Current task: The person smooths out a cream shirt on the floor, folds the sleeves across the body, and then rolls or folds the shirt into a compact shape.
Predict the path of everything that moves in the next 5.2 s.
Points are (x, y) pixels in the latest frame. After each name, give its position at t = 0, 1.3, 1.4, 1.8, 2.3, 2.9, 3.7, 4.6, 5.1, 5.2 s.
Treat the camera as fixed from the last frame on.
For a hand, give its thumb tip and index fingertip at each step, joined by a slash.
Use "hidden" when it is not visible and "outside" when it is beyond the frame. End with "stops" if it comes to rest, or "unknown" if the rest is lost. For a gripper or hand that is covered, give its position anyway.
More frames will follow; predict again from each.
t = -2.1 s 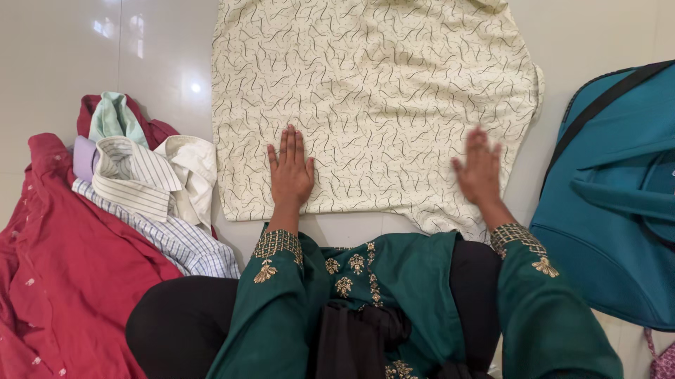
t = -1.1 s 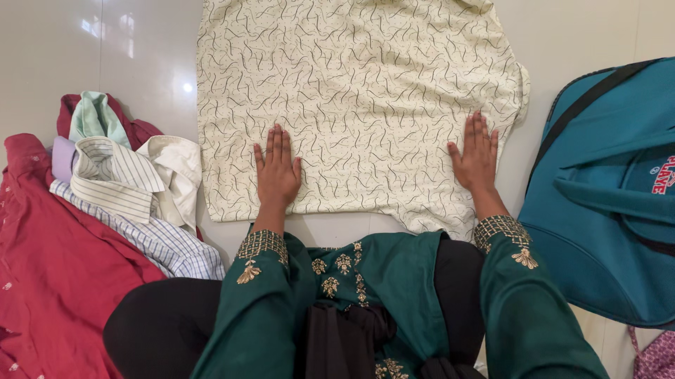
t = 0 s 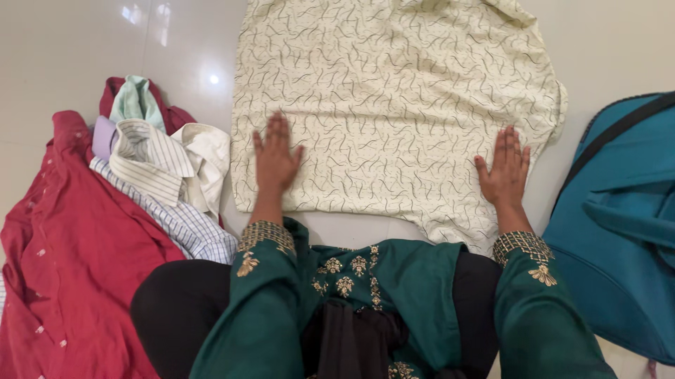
cream shirt with black squiggle pattern: (392, 103) (403, 97) (403, 99) (410, 103) (411, 101) (405, 107) (408, 105) (399, 105) stops
left hand: (304, 144)/(284, 116) (404, 166)/(399, 137) (380, 160)/(373, 130) (328, 151)/(320, 124) (286, 159)/(270, 133) (279, 168)/(261, 143) (281, 151)/(257, 125) (283, 130)/(262, 102) (276, 133)/(260, 106) (275, 134)/(259, 107)
right hand: (476, 157)/(503, 131) (488, 151)/(516, 128) (488, 152)/(515, 127) (489, 153)/(518, 132) (482, 207)/(507, 187) (480, 209)/(511, 186) (497, 183)/(531, 165) (498, 164)/(528, 145) (477, 137)/(510, 117) (425, 133)/(451, 103)

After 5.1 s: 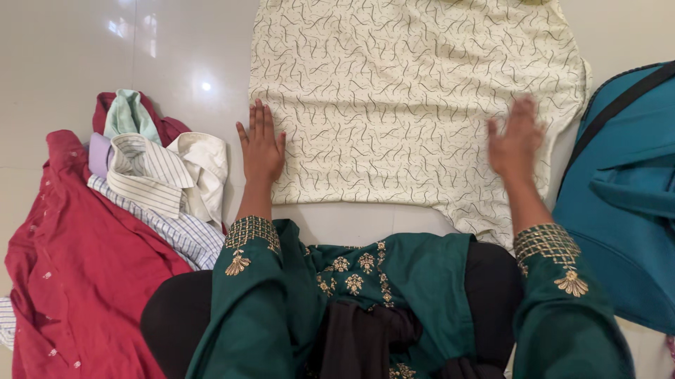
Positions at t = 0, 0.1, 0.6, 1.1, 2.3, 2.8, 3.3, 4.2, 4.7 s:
left hand: (284, 133)/(266, 107) (282, 134)/(265, 108) (284, 135)/(261, 109) (286, 135)/(261, 107) (286, 135)/(261, 105) (286, 136)/(262, 105) (283, 131)/(259, 102) (428, 145)/(416, 111) (415, 142)/(401, 108)
right hand: (489, 122)/(521, 100) (436, 122)/(460, 89) (306, 143)/(318, 109) (473, 123)/(500, 100) (309, 165)/(324, 125) (464, 159)/(489, 132) (506, 155)/(535, 134) (512, 152)/(533, 131) (511, 145)/(540, 126)

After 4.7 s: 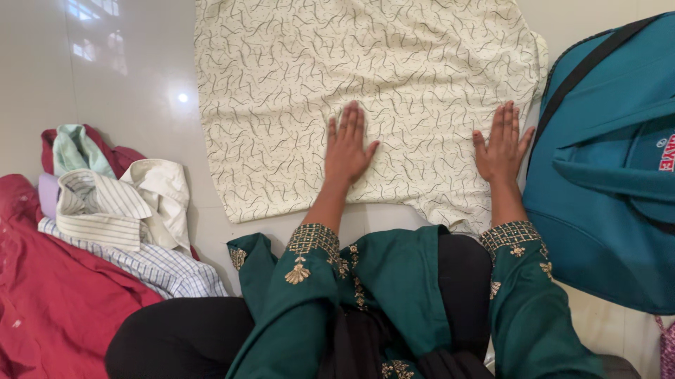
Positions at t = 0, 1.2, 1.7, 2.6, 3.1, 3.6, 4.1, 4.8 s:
cream shirt with black squiggle pattern: (369, 89) (367, 95) (368, 95) (366, 99) (361, 101) (362, 100) (367, 113) (360, 118)
left hand: (377, 140)/(358, 108) (381, 140)/(368, 105) (267, 132)/(243, 103) (248, 178)/(219, 162) (246, 191)/(211, 175) (249, 186)/(213, 168) (257, 244)/(257, 231) (247, 238)/(245, 226)

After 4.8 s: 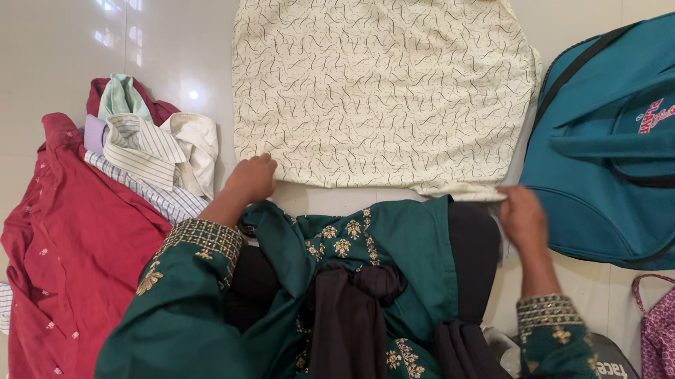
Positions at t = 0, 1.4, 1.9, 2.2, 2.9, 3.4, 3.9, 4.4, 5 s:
cream shirt with black squiggle pattern: (384, 81) (385, 68) (384, 72) (384, 86) (374, 83) (375, 62) (381, 73) stops
left hand: (270, 181)/(270, 172) (260, 126)/(253, 101) (292, 171)/(288, 138) (286, 189)/(285, 155) (263, 141)/(265, 138) (260, 112)/(253, 106) (258, 122)/(247, 114) (249, 109)/(233, 102) (246, 126)/(239, 125)
right hand: (505, 201)/(499, 190) (473, 156)/(502, 131) (449, 170)/(460, 142) (454, 195)/(460, 167) (534, 125)/(539, 117) outside (484, 153)/(493, 160) (493, 148)/(497, 149) (505, 140)/(507, 140)

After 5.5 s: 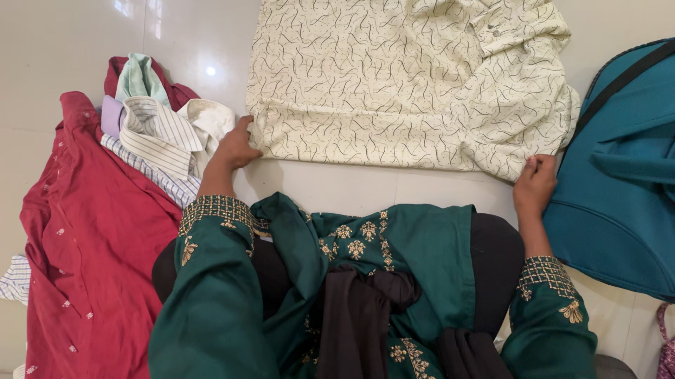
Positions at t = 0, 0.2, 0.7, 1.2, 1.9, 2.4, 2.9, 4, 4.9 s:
left hand: (260, 156)/(251, 116) (255, 157)/(251, 114) (258, 130)/(251, 118) (277, 122)/(269, 118) (279, 119)/(266, 93) (277, 113)/(268, 97) (268, 110)/(262, 96) (352, 155)/(341, 119) (372, 169)/(370, 134)
right hand: (533, 158)/(535, 160) (539, 158)/(542, 160) (527, 158)/(532, 165) (525, 139)/(533, 142) (526, 128)/(521, 136) (526, 130)/(526, 128) (539, 121)/(542, 117) (489, 171)/(505, 145) (506, 175)/(528, 157)

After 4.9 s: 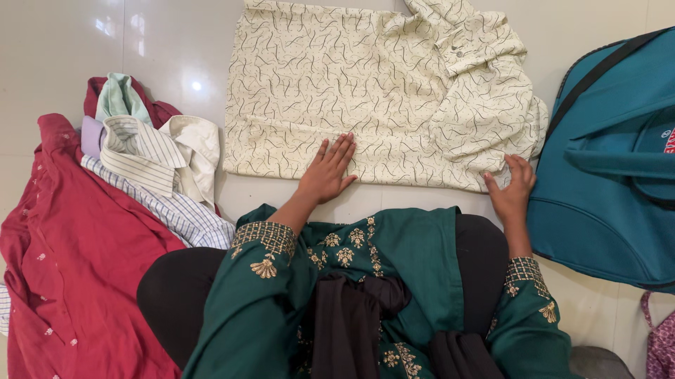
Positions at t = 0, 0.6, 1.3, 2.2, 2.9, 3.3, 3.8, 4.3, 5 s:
left hand: (356, 176)/(352, 142) (368, 166)/(359, 137) (485, 144)/(503, 126) (379, 158)/(380, 135) (377, 166)/(363, 133) (428, 170)/(428, 141) (355, 164)/(338, 134) (273, 148)/(249, 125) (413, 169)/(408, 139)
right hand: (486, 177)/(505, 159) (502, 176)/(514, 166) (502, 186)/(516, 172) (484, 165)/(481, 146) (468, 164)/(480, 137) stops

